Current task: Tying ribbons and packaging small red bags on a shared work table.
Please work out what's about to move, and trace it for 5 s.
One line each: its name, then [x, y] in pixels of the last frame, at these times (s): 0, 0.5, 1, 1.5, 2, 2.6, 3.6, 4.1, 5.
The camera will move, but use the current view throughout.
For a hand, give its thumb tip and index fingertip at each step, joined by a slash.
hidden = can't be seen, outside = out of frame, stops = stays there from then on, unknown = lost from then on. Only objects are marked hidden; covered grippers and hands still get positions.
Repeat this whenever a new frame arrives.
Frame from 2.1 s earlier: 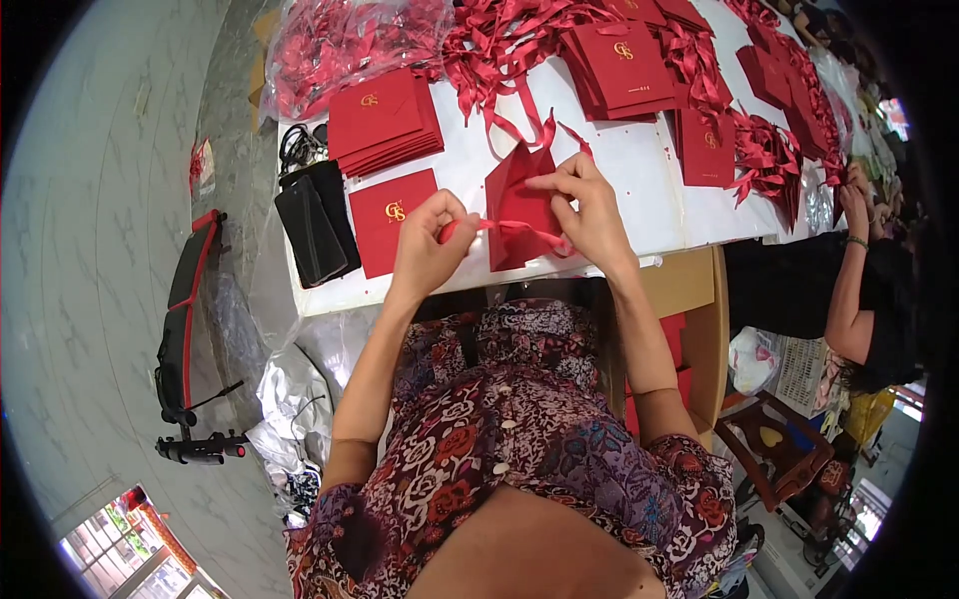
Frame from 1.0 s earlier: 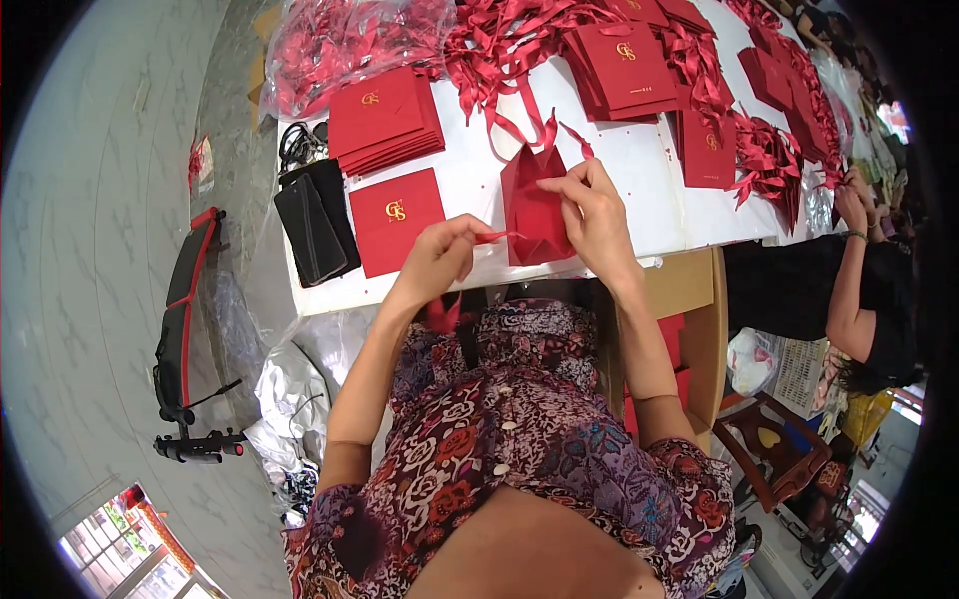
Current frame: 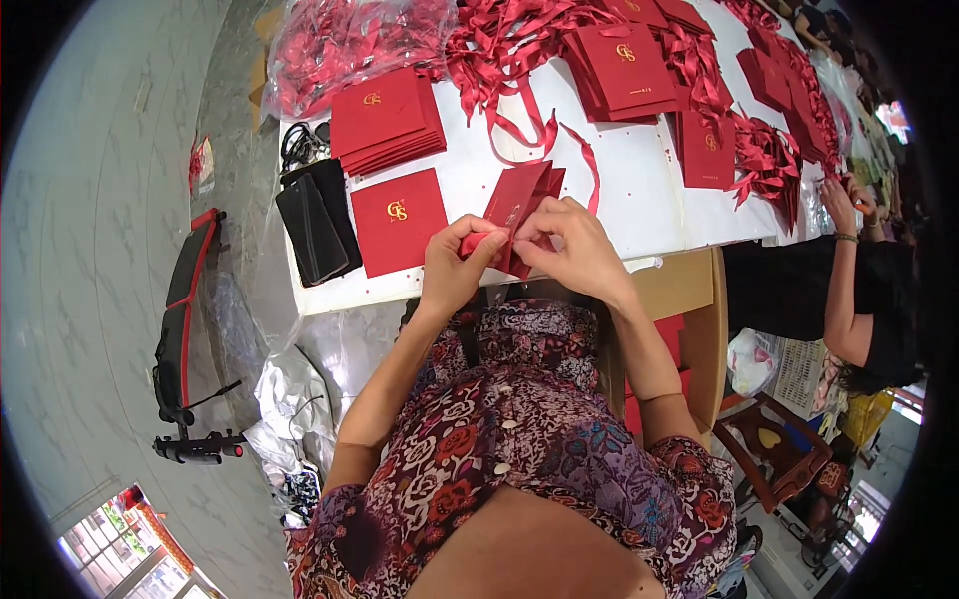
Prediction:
red paper bag with gold logo: [518, 213] [508, 211] [507, 210] [506, 214] [546, 212] [519, 219] [289, 278] hidden hidden
red paper bag with gold logo: [399, 220] [399, 220] [399, 220] [399, 220] [399, 220] [399, 220] [399, 220] [399, 220] [476, 252]
red satin ribbon: [475, 243] [478, 247] [477, 252] [476, 253] [449, 219] [468, 144] stops
left hand: [502, 238]/[502, 238] [498, 243]/[500, 229] [499, 245]/[501, 234] [495, 241]/[493, 237] [464, 170]/[462, 171] [514, 192]/[478, 123] [283, 335]/[266, 319] [390, 249]/[383, 228] [486, 238]/[467, 199]
right hand: [521, 252]/[529, 245] [524, 245]/[525, 238] [517, 239]/[525, 234] [517, 241]/[526, 238] [573, 236]/[583, 230] [559, 254]/[553, 225] [305, 289]/[301, 267] [504, 239]/[505, 228] [504, 223]/[508, 216]

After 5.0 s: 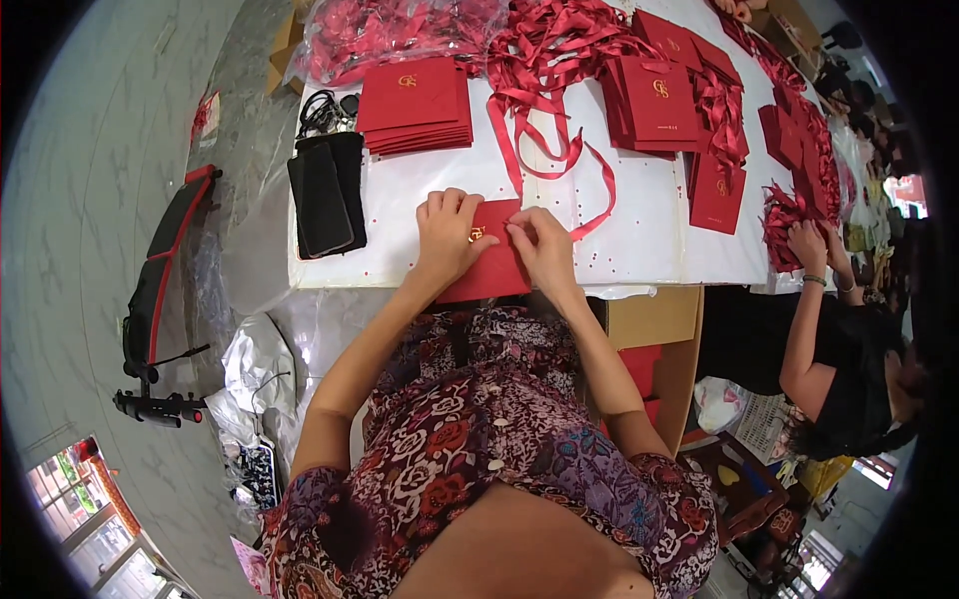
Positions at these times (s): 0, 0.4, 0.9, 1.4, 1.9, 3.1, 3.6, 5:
red paper bag with gold logo: [482, 252] [481, 260] [481, 264] [500, 271] [484, 268] [483, 251] [472, 248] [474, 236]
red satin ribbon: [610, 204] [610, 204] [610, 204] [610, 204] [593, 202] [584, 216] [531, 229] [498, 254]
left hand: [492, 239]/[481, 198] [491, 235]/[491, 213] [492, 238]/[496, 217] [495, 240]/[497, 226] [498, 245]/[507, 231] [509, 237]/[514, 230] [487, 208]/[482, 199] [455, 213]/[443, 188]
right hand: [513, 227]/[518, 222] [508, 228]/[513, 224] [507, 230]/[511, 228] [525, 231]/[528, 223] [511, 242]/[516, 236] [510, 227]/[507, 228] [542, 252]/[547, 242] [493, 218]/[498, 214]

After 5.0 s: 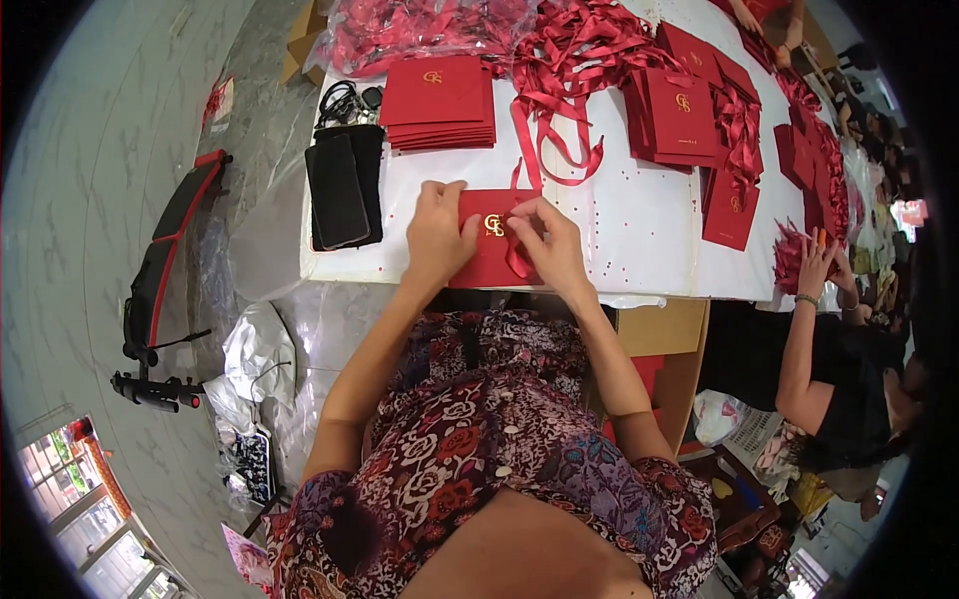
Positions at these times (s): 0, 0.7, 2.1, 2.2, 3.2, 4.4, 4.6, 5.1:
red paper bag with gold logo: [493, 238] [508, 261] [515, 261] [513, 261] [501, 272] [488, 265] [464, 261] [480, 246]
red satin ribbon: [524, 142] [524, 142] [524, 142] [524, 142] [524, 142] [524, 142] [524, 142] [551, 154]
red satin ribbon: [517, 258] [512, 272] [528, 289] [528, 288] [505, 275] [538, 222] [491, 184] [500, 160]
left hand: [474, 213]/[463, 188] [481, 223]/[483, 214] [512, 220]/[516, 213] [511, 219]/[515, 213] [504, 197]/[496, 195] [473, 285]/[479, 260] [455, 287]/[464, 250] [484, 292]/[497, 246]
right hand: [513, 221]/[517, 218] [500, 230]/[506, 227] [515, 210]/[510, 216] [512, 209]/[509, 215] [522, 200]/[527, 199] [573, 174]/[561, 173] [551, 175]/[545, 168] [569, 189]/[572, 184]

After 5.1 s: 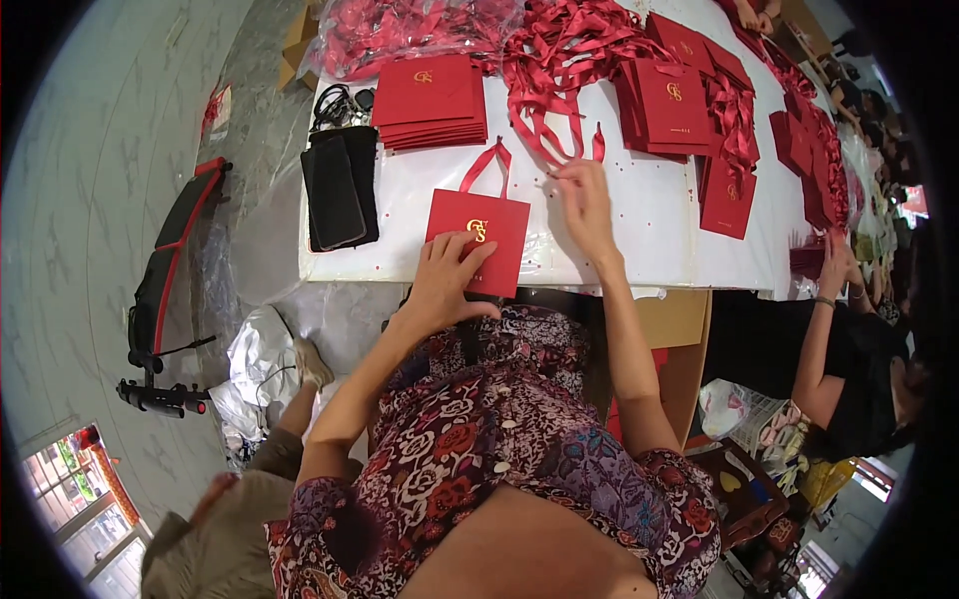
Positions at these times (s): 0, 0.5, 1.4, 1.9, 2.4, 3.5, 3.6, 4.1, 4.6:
red paper bag with gold logo: [475, 243] [480, 247] [477, 255] [481, 258] [482, 247] [478, 229] [474, 224] [497, 211] [502, 223]
red satin ribbon: [539, 147] [536, 193] [546, 203] [527, 191] [563, 247] [522, 235] [506, 216] [533, 200] [536, 207]
red satin ribbon: [491, 156] [489, 155] [479, 160] [478, 171] [497, 176] hidden hidden hidden [493, 170]
left hand: [481, 289]/[492, 242] [494, 231]/[491, 192] [493, 216]/[494, 204] [513, 220]/[500, 212] [524, 238]/[516, 227] [519, 200]/[514, 200] [509, 190]/[503, 188] [533, 183]/[531, 176] [576, 179]/[566, 193]
right hand: [562, 182]/[565, 177] [535, 227]/[535, 215] [504, 218]/[511, 212] [519, 221]/[522, 208] [527, 224]/[518, 219] [541, 159]/[533, 158] [548, 190]/[539, 187] [553, 206]/[561, 200] [533, 229]/[534, 211]

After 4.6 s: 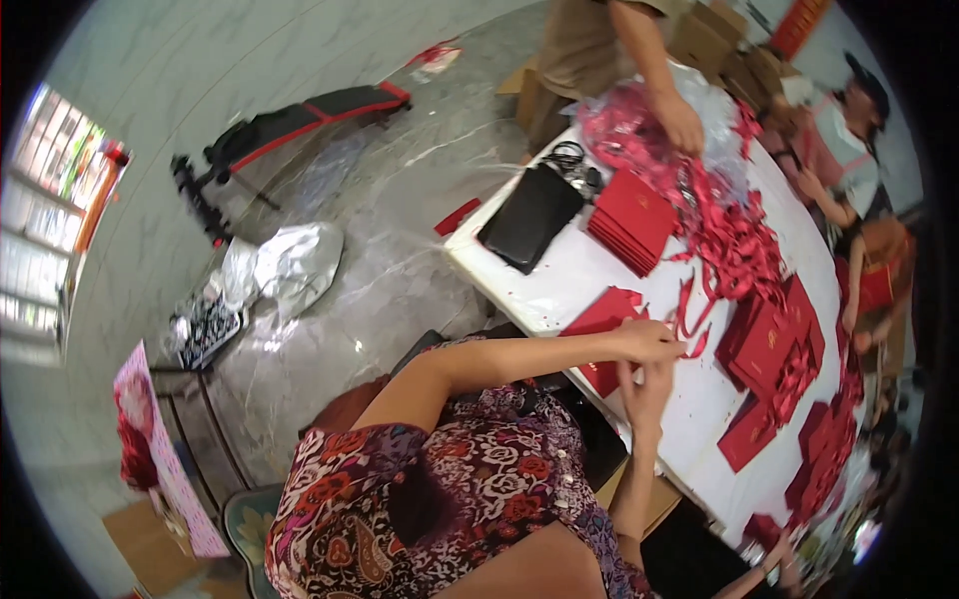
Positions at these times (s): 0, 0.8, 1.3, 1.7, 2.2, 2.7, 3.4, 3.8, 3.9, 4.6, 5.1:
red paper bag with gold logo: [605, 338] [600, 341] [597, 340] [610, 338] [601, 336] [617, 356] [628, 367] stops
red satin ribbon: [649, 345] [636, 356] [630, 348] [638, 339] [635, 335] [652, 365] [655, 376] [646, 374] [648, 375] [655, 347] [646, 343]
red satin ribbon: [629, 298] [628, 299] [629, 298] [642, 300] [642, 302] [646, 315] [657, 331] [655, 327] [657, 327] [673, 337] [664, 331]
left hand: [677, 348]/[661, 352] [623, 340]/[628, 331] [598, 322]/[616, 293] [615, 310]/[628, 295] [602, 304]/[603, 291] [611, 322]/[621, 321] [622, 333]/[629, 331] [623, 328]/[632, 326] [625, 326]/[633, 324] [633, 331]/[637, 334] [628, 334]/[635, 334]
right hand: [628, 359]/[640, 348] [657, 343]/[653, 334] [629, 360]/[632, 354] [630, 345]/[634, 343] [623, 346]/[628, 344] [633, 346]/[638, 345] [631, 352]/[635, 351] [625, 339]/[629, 341] [627, 340]/[631, 341] [640, 352]/[641, 353] [633, 350]/[636, 351]

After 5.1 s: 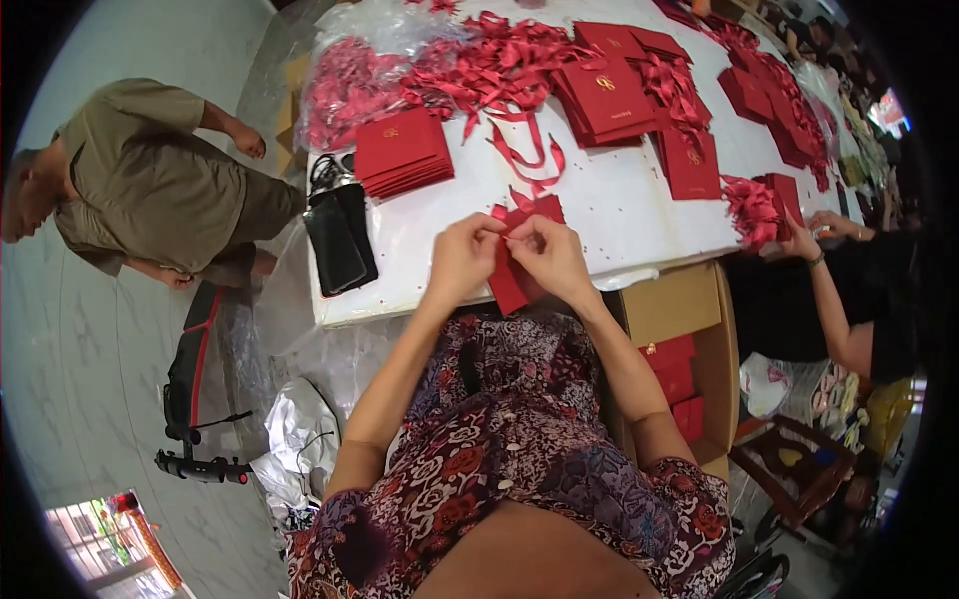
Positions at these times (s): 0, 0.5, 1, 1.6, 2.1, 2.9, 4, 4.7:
red paper bag with gold logo: [527, 255] [540, 258] [575, 248] [531, 264] [525, 280] [519, 281] [537, 253] [525, 248]
red satin ribbon: [517, 225] [539, 223] [539, 246] [539, 271] [536, 291] [519, 274] [543, 251] hidden
red satin ribbon: [518, 199] [532, 202] [569, 204] [519, 211] hidden hidden hidden [534, 202]
left hand: [493, 237]/[501, 230] [520, 237]/[525, 228] [559, 242]/[562, 235] [517, 239]/[506, 222] [517, 245]/[515, 236] [505, 216]/[492, 213] [529, 248]/[521, 219] [516, 255]/[501, 220]
right hand: [513, 242]/[517, 240] [535, 241]/[535, 240] [571, 238]/[572, 241] [535, 212]/[536, 210] [510, 229]/[512, 240] [524, 221]/[540, 226] [570, 189]/[567, 190] [594, 176]/[604, 159]

